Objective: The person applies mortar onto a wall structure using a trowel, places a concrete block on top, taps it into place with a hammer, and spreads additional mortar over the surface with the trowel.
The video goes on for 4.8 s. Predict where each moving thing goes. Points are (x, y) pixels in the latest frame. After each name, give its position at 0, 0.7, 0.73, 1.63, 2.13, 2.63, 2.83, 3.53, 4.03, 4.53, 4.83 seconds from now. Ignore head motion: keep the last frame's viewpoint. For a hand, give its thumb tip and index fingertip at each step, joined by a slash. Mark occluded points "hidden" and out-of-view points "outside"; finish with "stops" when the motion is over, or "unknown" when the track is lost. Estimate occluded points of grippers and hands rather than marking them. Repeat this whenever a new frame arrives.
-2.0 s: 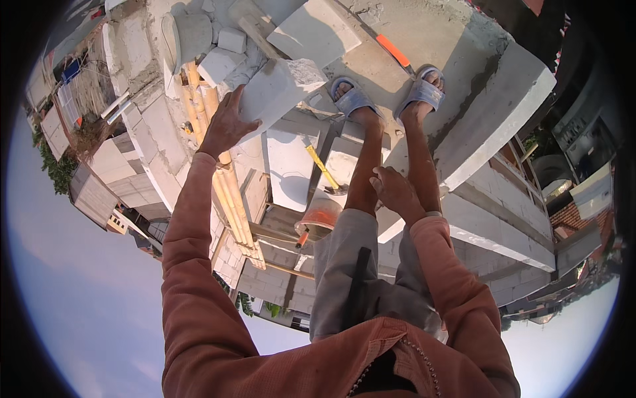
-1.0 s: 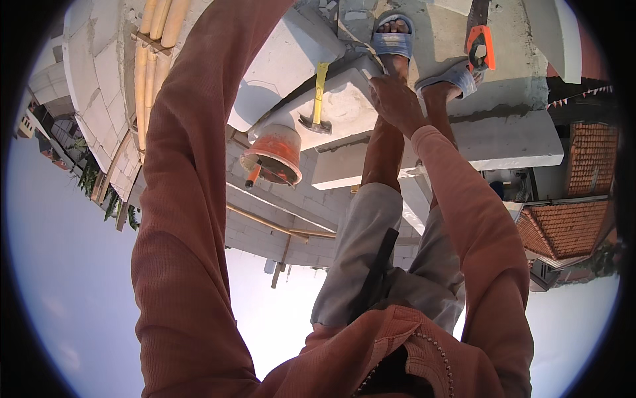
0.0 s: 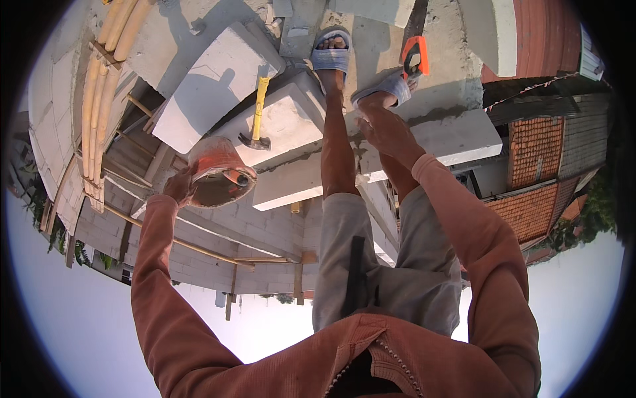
orange mortar bucket: (219, 172) (370, 77) (381, 80) (441, 120) (446, 94) (426, 79) (412, 75) (432, 90) (448, 99) (450, 110) (452, 89)
orange-handled trowel: (235, 177) (473, 75) (483, 85) (456, 156) (470, 154) (485, 124) (480, 123) (465, 121) (473, 158) (457, 141) (474, 156)
left hand: (196, 187)/(196, 167) (338, 112)/(327, 87) (349, 114)/(342, 85) (433, 133)/(428, 98) (426, 103)/(426, 82) (406, 94)/(398, 70) (381, 92)/(381, 74) (413, 103)/(409, 77) (436, 109)/(438, 80) (442, 114)/(440, 88) (434, 95)/(435, 75)
right hand: (360, 120)/(363, 112) (465, 71)/(433, 64) (469, 75)/(438, 68) (424, 148)/(430, 143) (440, 160)/(434, 151) (471, 117)/(473, 112) (455, 97)/(457, 93) (454, 114)/(453, 113) (441, 164)/(438, 158) (422, 140)/(415, 129) (441, 161)/(429, 147)

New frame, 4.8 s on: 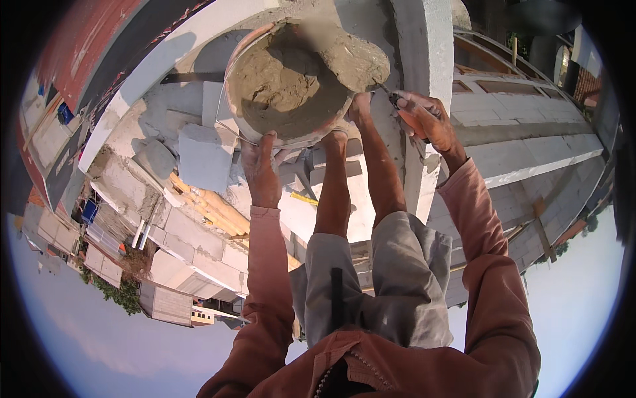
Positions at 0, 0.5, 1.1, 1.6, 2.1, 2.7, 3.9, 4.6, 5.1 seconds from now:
orange mortar bucket: (288, 85) (263, 110) (297, 98) (322, 76) (332, 73) (286, 91) (309, 75) (305, 79) (273, 99)
orange-handled trowel: (370, 76) (370, 13) (395, 16) (365, 73) (348, 105) (381, 13) (368, 68) (365, 89) (340, 48)
left hand: (274, 140)/(264, 123) (249, 159)/(234, 142) (278, 148)/(263, 130) (304, 121)/(284, 97) (304, 115)/(296, 99) (271, 140)/(258, 127) (293, 115)/(276, 96) (288, 130)/(276, 111) (257, 156)/(245, 140)
right hand: (399, 104)/(389, 99) (356, 24)/(369, 19) (380, 31)/(387, 28) (384, 121)/(388, 103) (381, 131)/(373, 117) (379, 24)/(384, 15) (398, 110)/(398, 91) (418, 112)/(403, 100) (371, 11)/(373, 3)

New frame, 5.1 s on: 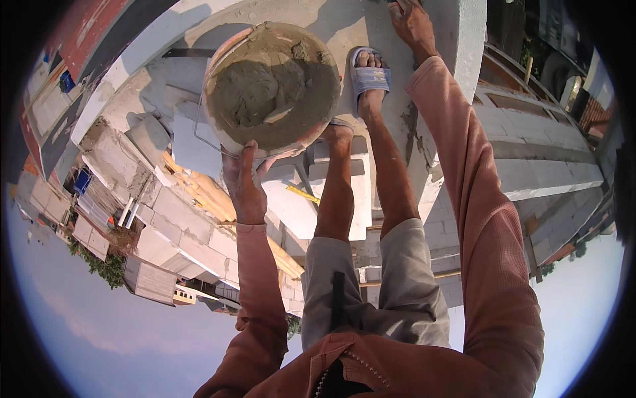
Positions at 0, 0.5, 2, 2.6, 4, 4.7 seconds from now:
orange mortar bucket: (271, 92) (277, 106) (279, 85) (231, 138) (259, 178) (249, 206)
orange-handled trowel: (349, 44) (327, 13) (314, 117) (316, 22) (295, 63) (267, 190)
left hand: (249, 153)/(236, 134) (263, 159)/(249, 140) (256, 144)/(248, 123) (221, 193)/(211, 181) (261, 231)/(254, 219) (272, 247)/(269, 235)
right hand: (385, 9)/(388, 1) (332, 11)/(334, 2) (361, 141)/(351, 135) (310, 31)/(308, 20) (314, 95)/(319, 82) (220, 132)/(223, 117)

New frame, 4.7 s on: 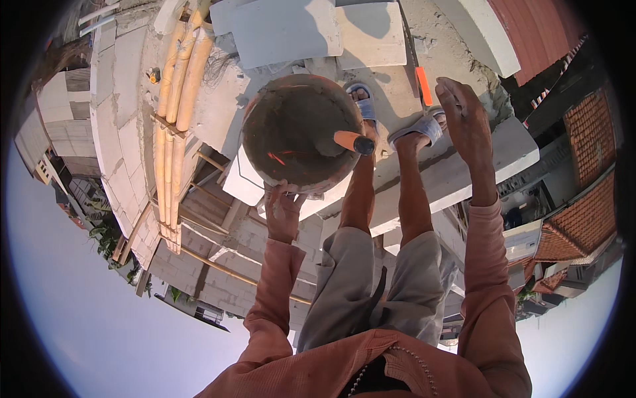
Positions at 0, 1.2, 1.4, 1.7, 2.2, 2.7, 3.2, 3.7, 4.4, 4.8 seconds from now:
cut white concrete block: (286, 30) (292, 68) (339, 77) (477, 124) (519, 125) (513, 103) (503, 103) hidden hidden hidden
orange mortar bucket: (302, 134) (217, 110) (223, 107) (210, 104) (224, 104) stops
orange-handled trowel: (348, 141) (190, 89) (196, 88) (184, 87) (207, 79) stops
left hand: (274, 192)/(276, 176) (211, 124)/(216, 115) (214, 114)/(221, 105) (211, 106)/(218, 102) (459, 72)/(442, 25) (462, 71)/(479, 50) (447, 66)/(462, 52) (440, 82)/(455, 67) (436, 88)/(451, 74) (437, 90)/(450, 77)
right hand: (436, 90)/(435, 81) (305, 64)/(319, 32) (360, 116)/(394, 77) (485, 185)/(522, 162) (516, 165)/(543, 154) (510, 133)/(533, 121) (502, 123)/(526, 112) (502, 122)/(526, 111) stops

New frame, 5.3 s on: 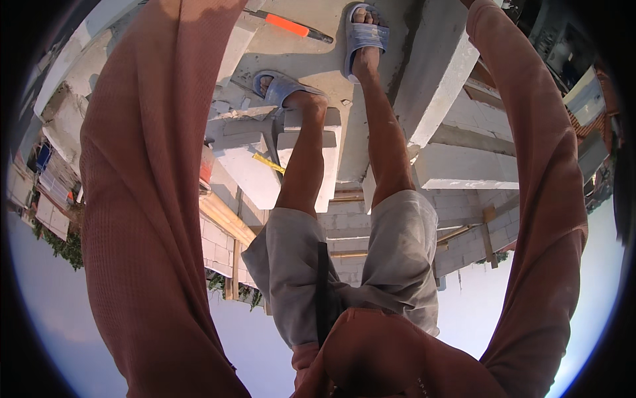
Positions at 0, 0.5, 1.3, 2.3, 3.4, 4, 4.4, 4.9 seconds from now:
yellow-handled claw hammer: (270, 164) (270, 164) (270, 164) (225, 199) (452, 59) (389, 33) (407, 0) (433, 15)
left hand: (307, 17)/outside (308, 15)/outside (262, 15)/outside (227, 192)/(224, 186) outside outside outside outside
right hand: outside outside outside (313, 152)/(314, 184) (447, 95)/(451, 118) (403, 16)/(398, 38) outside/(393, 17) (417, 33)/(419, 42)

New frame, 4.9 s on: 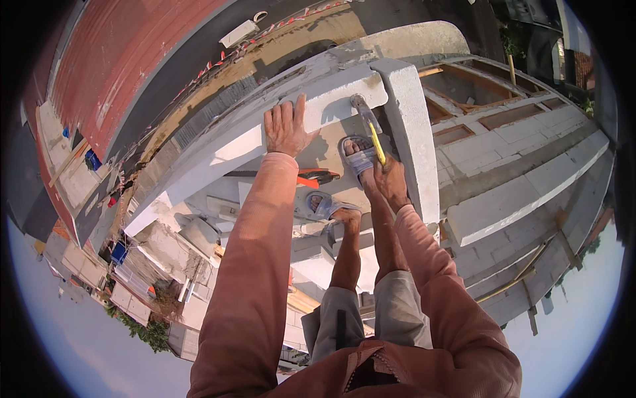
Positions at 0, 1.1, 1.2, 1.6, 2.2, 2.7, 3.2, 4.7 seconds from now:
cut white concrete block: (343, 98) (330, 101) (329, 96) (313, 110) stops
yellow-handled claw hammer: (375, 137) (370, 141) (371, 140) (380, 148) (377, 132) (367, 119) (358, 121) (345, 122)
left hand: (311, 131)/(296, 96) (308, 132)/(293, 95) (311, 133)/(290, 93) (285, 149)/(257, 108) (285, 139)/(266, 111) (287, 136)/(269, 106) (284, 135)/(266, 106) (282, 124)/(262, 100)
right hand: (369, 162)/(375, 166) (371, 157)/(376, 159) (374, 163)/(381, 165) (374, 173)/(377, 158) (371, 152)/(382, 156) (373, 152)/(385, 155) (351, 153)/(361, 158) (335, 158)/(345, 155)

